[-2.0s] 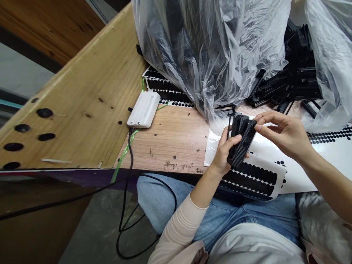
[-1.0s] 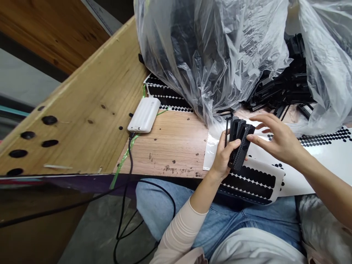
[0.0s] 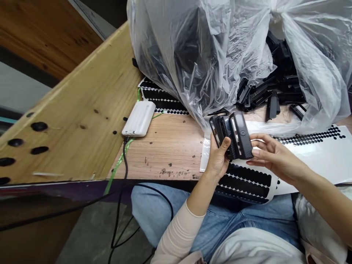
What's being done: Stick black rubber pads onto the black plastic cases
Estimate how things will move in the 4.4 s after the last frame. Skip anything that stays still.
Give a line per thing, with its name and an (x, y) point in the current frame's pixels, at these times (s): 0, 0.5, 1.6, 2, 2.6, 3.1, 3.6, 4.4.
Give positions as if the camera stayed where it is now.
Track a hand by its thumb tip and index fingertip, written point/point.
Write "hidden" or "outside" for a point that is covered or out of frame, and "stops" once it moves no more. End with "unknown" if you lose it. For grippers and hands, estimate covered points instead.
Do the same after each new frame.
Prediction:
stack of black plastic cases: (228, 136) (225, 137) (229, 138) (229, 139) (225, 137) (233, 140) stops
left hand: (231, 136)/(223, 126) (229, 135)/(224, 127) (235, 138)/(228, 128) (236, 139)/(227, 128) (225, 132)/(227, 133) (232, 139)/(230, 132) (238, 142)/(231, 129) (237, 141)/(231, 129)
right hand: (251, 151)/(249, 139) (244, 145)/(245, 147) (239, 144)/(244, 142) (237, 144)/(243, 143) (238, 145)/(238, 147) (253, 132)/(255, 132) (247, 132)/(250, 134) (246, 132)/(249, 133)

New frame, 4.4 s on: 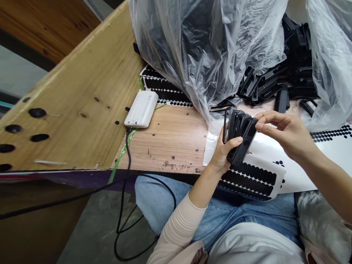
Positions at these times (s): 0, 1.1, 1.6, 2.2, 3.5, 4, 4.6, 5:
stack of black plastic cases: (240, 136) (245, 138) outside hidden hidden hidden hidden hidden
black plastic case: (282, 101) (282, 101) (282, 101) (282, 101) (239, 138) (242, 138) (241, 138) (222, 130)
left hand: (244, 136)/(236, 124) (254, 142)/(241, 128) (257, 133)/(249, 125) (258, 139)/(252, 136) (241, 134)/(243, 137) (245, 134)/(244, 139) (243, 134)/(244, 138) (221, 126)/(229, 128)
right hand: (254, 126)/(257, 128) (248, 127)/(251, 103) outside (293, 118)/(296, 115) (266, 138)/(270, 140) (247, 139)/(251, 141) (244, 138)/(250, 136) (237, 146)/(238, 146)

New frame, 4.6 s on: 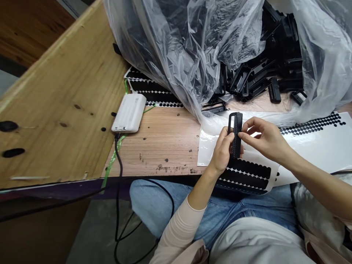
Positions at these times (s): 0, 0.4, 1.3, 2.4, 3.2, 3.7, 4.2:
black plastic case: (235, 135) (216, 128) (239, 137) (238, 138) (230, 134) (223, 131) (222, 132)
black plastic case: (274, 91) (274, 91) (274, 91) (274, 91) (275, 90) (238, 134) (232, 133)
left hand: (235, 132)/(236, 135) (212, 125)/(220, 126) (235, 132)/(240, 137) (236, 133)/(239, 137) (237, 130)/(235, 131) (250, 139)/(232, 121) (232, 127)/(229, 124)
right hand: (236, 135)/(242, 133) (231, 144)/(231, 144) (250, 121)/(253, 124) (245, 122)/(249, 124) (273, 98)/(281, 90) (245, 155)/(243, 149) (272, 132)/(271, 134)

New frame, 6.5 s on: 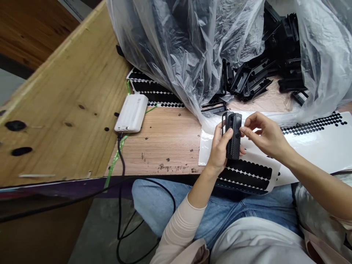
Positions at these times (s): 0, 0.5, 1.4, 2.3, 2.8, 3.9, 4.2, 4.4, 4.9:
black plastic case: (227, 134) (204, 132) (202, 133) (226, 134) (226, 135) (229, 137) stops
black plastic case: (234, 136) (210, 132) (209, 132) (234, 137) (232, 139) (236, 141) stops
oblong black rubber pad: hidden hidden hidden (248, 143) (245, 145) (249, 128) (243, 127) stops
oblong black rubber pad: hidden hidden hidden (244, 143) (242, 145) (253, 143) stops
left hand: (235, 128)/(232, 124) (201, 123)/(216, 131) (198, 124)/(215, 137) (244, 140)/(231, 122) (245, 144)/(232, 130) (232, 132)/(238, 128) (235, 133)/(239, 127) stops
right hand: (241, 129)/(247, 127) (229, 148)/(226, 145) (229, 141)/(228, 142) (246, 141)/(251, 142) (246, 143)/(249, 145) (251, 123)/(254, 126) (244, 127)/(248, 129) stops

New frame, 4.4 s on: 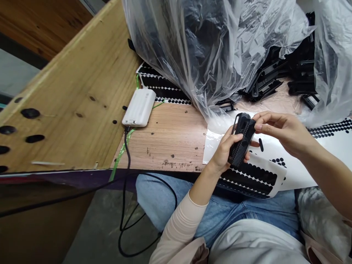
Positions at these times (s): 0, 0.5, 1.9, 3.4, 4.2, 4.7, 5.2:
oblong black rubber pad: (261, 144) (261, 145) (262, 146) hidden (273, 121) (256, 122) (256, 123)
left hand: (244, 133)/(246, 126) (244, 134)/(246, 128) (244, 133)/(247, 129) (245, 130)/(244, 126) (250, 136)/(242, 124) stops
right hand: (253, 128)/(256, 130) (252, 129)/(256, 130) (251, 128)/(253, 124) (245, 119)/(255, 123) (272, 118)/(272, 120) (260, 120)/(261, 126) (258, 120)/(260, 124)

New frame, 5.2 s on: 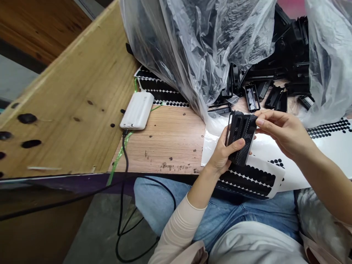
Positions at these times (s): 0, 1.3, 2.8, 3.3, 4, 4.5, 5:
black plastic case: (246, 140) (246, 141) (241, 137) (239, 136) (240, 136) (240, 136) (243, 137)
small round black rubber pad: hidden hidden hidden (263, 134) (249, 135) (247, 136) hidden
left hand: (249, 139)/(241, 128) (251, 140)/(242, 128) (246, 134)/(239, 129) (245, 132)/(238, 128) (247, 135)/(237, 126) (248, 136)/(236, 126) (252, 137)/(239, 121)
right hand: (255, 121)/(257, 126) (256, 125)/(255, 126) (269, 131)/(267, 133) (259, 135)/(265, 137) (245, 137)/(248, 138) (245, 135)/(250, 138) (250, 131)/(254, 113)

